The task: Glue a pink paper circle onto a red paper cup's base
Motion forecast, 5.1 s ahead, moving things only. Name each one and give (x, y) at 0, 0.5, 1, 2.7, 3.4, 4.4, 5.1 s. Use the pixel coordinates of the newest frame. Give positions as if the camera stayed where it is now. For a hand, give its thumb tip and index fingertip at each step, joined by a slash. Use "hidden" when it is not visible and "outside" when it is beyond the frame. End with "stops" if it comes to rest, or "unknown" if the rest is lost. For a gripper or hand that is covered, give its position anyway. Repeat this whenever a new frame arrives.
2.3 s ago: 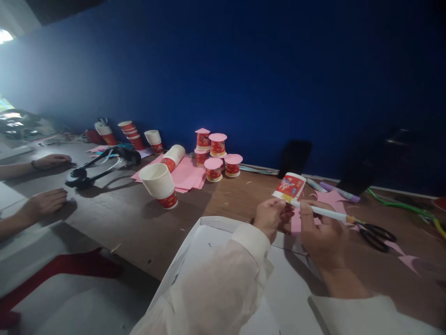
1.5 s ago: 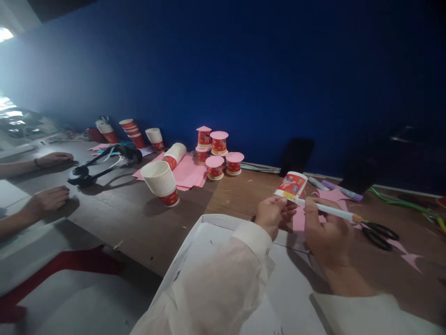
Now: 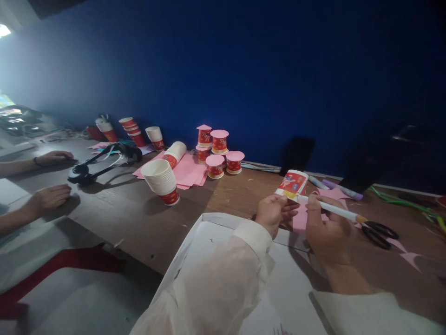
white marker with orange end: (333, 209) (334, 209) (334, 210) (326, 209) stops
left hand: (288, 196)/(288, 200) (289, 197)/(288, 201) (289, 197)/(288, 201) (293, 194)/(293, 198) (299, 193)/(295, 199) stops
right hand: (312, 198)/(310, 197) (313, 199)/(311, 198) (312, 199)/(310, 198) (310, 196)/(311, 197) (308, 199)/(304, 195) (306, 199)/(301, 198) (304, 201)/(298, 200)

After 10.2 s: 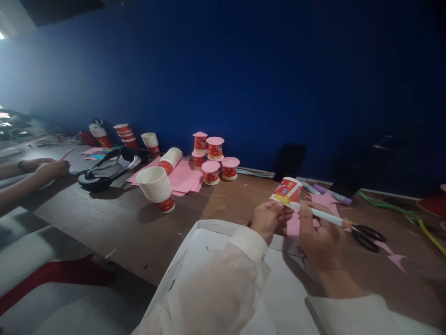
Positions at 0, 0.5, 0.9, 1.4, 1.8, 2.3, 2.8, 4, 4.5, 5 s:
left hand: (288, 199)/(286, 206) (288, 200)/(287, 207) (290, 200)/(288, 207) (292, 201)/(289, 209) (294, 202)/(292, 211) (295, 205)/(292, 213) (290, 208)/(293, 215) (289, 212)/(293, 218) (289, 213)/(293, 221) (290, 213)/(295, 222)

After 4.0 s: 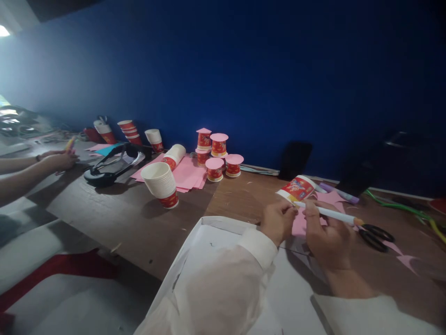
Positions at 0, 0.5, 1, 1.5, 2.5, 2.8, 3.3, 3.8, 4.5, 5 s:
left hand: (295, 210)/(299, 216) (295, 211)/(298, 218) (296, 211)/(300, 219) (292, 213)/(301, 219) (295, 211)/(299, 219) (294, 211)/(298, 219) (296, 211)/(299, 219) (293, 212)/(299, 220) (295, 209)/(298, 215) (299, 198)/(295, 204)

